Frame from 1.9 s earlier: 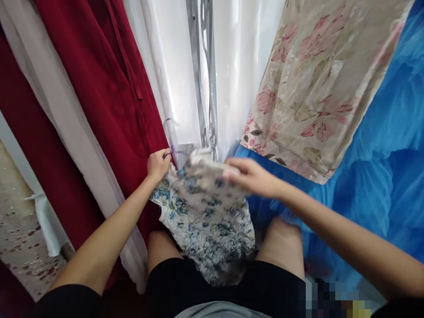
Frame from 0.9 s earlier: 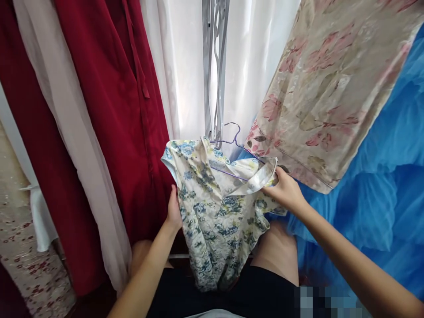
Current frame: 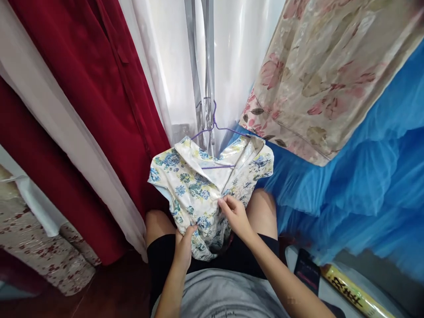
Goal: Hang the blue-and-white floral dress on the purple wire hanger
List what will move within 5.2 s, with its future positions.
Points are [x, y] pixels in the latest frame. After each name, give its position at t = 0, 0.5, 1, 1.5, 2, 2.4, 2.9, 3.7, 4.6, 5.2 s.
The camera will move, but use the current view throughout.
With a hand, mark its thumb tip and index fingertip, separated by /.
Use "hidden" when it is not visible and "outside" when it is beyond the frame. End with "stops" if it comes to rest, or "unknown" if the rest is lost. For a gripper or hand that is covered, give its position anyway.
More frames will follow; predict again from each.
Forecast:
blue-and-white floral dress: [209, 196] [218, 185] [219, 182] [211, 182] [219, 192] [215, 184] [231, 191] [243, 241] [207, 189] [217, 188]
purple wire hanger: [215, 141] [215, 141] [215, 141] [215, 141] [215, 141] [215, 141] [215, 141] [215, 141] [215, 135] [218, 131]
left hand: [196, 223]/[191, 215] [212, 220]/[205, 211] [230, 215]/[231, 220] [223, 222]/[224, 225] [219, 148]/[223, 145] [161, 128]/[165, 133] [190, 182]/[191, 188] [233, 233]/[231, 235] [169, 155]/[173, 157] [193, 148]/[195, 143]
right hand: [220, 199]/[223, 209] [228, 210]/[229, 219] [234, 193]/[233, 203] [221, 141]/[219, 147] [231, 146]/[230, 154] [221, 169]/[224, 176] [250, 189]/[250, 192] [253, 211]/[249, 208] [223, 154]/[234, 160] [251, 154]/[262, 133]

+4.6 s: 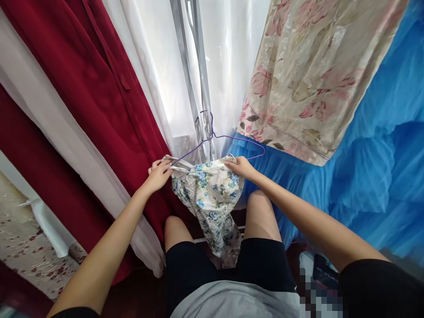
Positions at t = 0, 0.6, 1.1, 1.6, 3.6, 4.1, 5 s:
blue-and-white floral dress: [212, 199] [221, 198] [225, 195] [216, 202] hidden [205, 207] [213, 196]
left hand: [173, 169]/[176, 170] [195, 161]/[197, 156] [173, 162]/[173, 162] [169, 173]/[171, 171] unknown
right hand: [224, 163]/[236, 168] [252, 161]/[260, 140] unknown

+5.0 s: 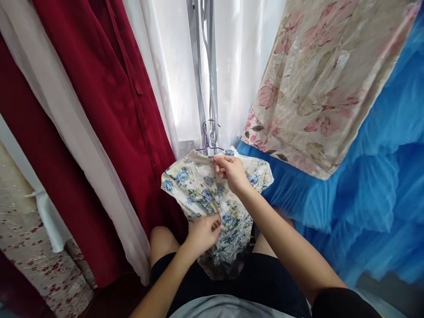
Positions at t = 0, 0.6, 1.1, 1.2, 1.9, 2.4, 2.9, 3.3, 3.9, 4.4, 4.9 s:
blue-and-white floral dress: [215, 201] [212, 201] [215, 200] [218, 200] [234, 225] [237, 258] [249, 221] [221, 217] [216, 205] [214, 207] [207, 215]
purple wire hanger: [209, 148] [209, 148] [209, 148] [209, 148] [209, 148] [209, 148] [209, 148] [201, 157] [207, 153] [207, 155] [168, 151]
left hand: [219, 224]/[220, 224] [206, 151]/[206, 156] [159, 161]/[162, 170] [168, 170]/[170, 178] [196, 210]/[199, 219] [232, 217]/[234, 204] [223, 235]/[220, 250] [190, 212]/[194, 219] [167, 173]/[173, 168] [176, 153]/[179, 157] [169, 144]/[172, 159]
right hand: [214, 156]/[213, 163] [216, 171]/[220, 177] [218, 190]/[221, 196] [225, 191]/[227, 197] [258, 223]/[259, 230] [233, 234]/[231, 237] [266, 178]/[267, 181] [225, 155]/[226, 161] [230, 156]/[232, 160] [249, 167]/[249, 170] [226, 167]/[220, 179]

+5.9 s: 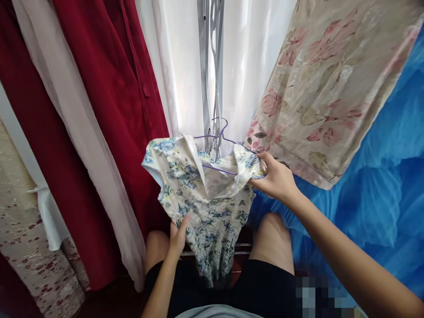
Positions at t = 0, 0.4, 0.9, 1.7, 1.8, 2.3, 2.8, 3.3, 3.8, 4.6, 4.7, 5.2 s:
blue-and-white floral dress: [211, 203] [225, 215] [212, 213] [226, 202] [227, 199] [217, 202] [226, 203] [228, 196] [245, 214] [236, 260] [222, 254] [205, 210]
purple wire hanger: [222, 150] [224, 163] stops
right hand: [252, 177]/[256, 159] [269, 198]/[275, 183] [225, 226]/[227, 235] [231, 234]/[234, 244] [235, 217]/[235, 226] [226, 162]/[225, 165] [230, 170]/[234, 176] [223, 197]/[226, 203] [259, 217]/[254, 222] [241, 231]/[249, 240] [234, 220]/[238, 225] [226, 180]/[227, 184]

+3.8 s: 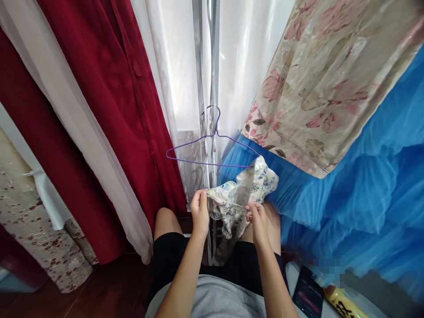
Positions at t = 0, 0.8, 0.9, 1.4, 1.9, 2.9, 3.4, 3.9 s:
blue-and-white floral dress: [235, 201] [222, 243] [210, 237] [196, 197] [211, 191] [212, 196] [215, 192] [210, 199]
purple wire hanger: [215, 148] [215, 148] [215, 148] [211, 149] [218, 141] [215, 146] [213, 142] [204, 149]
left hand: [206, 194]/[210, 195] [194, 250]/[193, 244] [182, 228]/[180, 225] [175, 163]/[175, 163] [182, 162]/[186, 156] [179, 156]/[186, 146] [173, 154]/[175, 156] [158, 161]/[162, 161]
right hand: [249, 204]/[244, 210] [226, 217]/[234, 225] [221, 207]/[225, 211] [219, 169]/[220, 173] [248, 164]/[263, 144] [252, 164]/[258, 168] [259, 149]/[251, 159] unknown

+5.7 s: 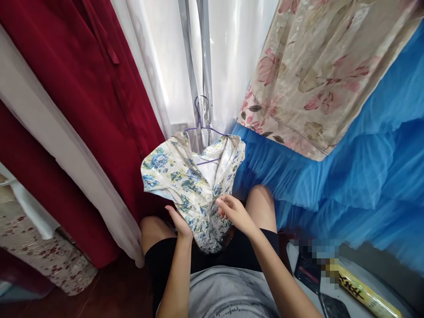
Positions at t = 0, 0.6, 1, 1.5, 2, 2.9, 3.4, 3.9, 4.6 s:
blue-and-white floral dress: [197, 190] [196, 190] [202, 184] [203, 183] [203, 186] [220, 202] [230, 219] [241, 194] [209, 194]
left hand: [172, 200]/[197, 193] [185, 202]/[179, 196] [212, 203]/[213, 201] [209, 207]/[210, 209] [204, 140]/[204, 143] [197, 177]/[201, 180] [233, 210]/[233, 207] [240, 216]/[243, 204] [172, 187]/[176, 188]
right hand: [217, 200]/[218, 207] [208, 201]/[214, 210] [210, 202]/[215, 210] [201, 135]/[203, 140] [203, 144]/[209, 151] [224, 204]/[226, 200] [241, 187]/[237, 193] [243, 163]/[242, 159] [220, 139]/[220, 139]

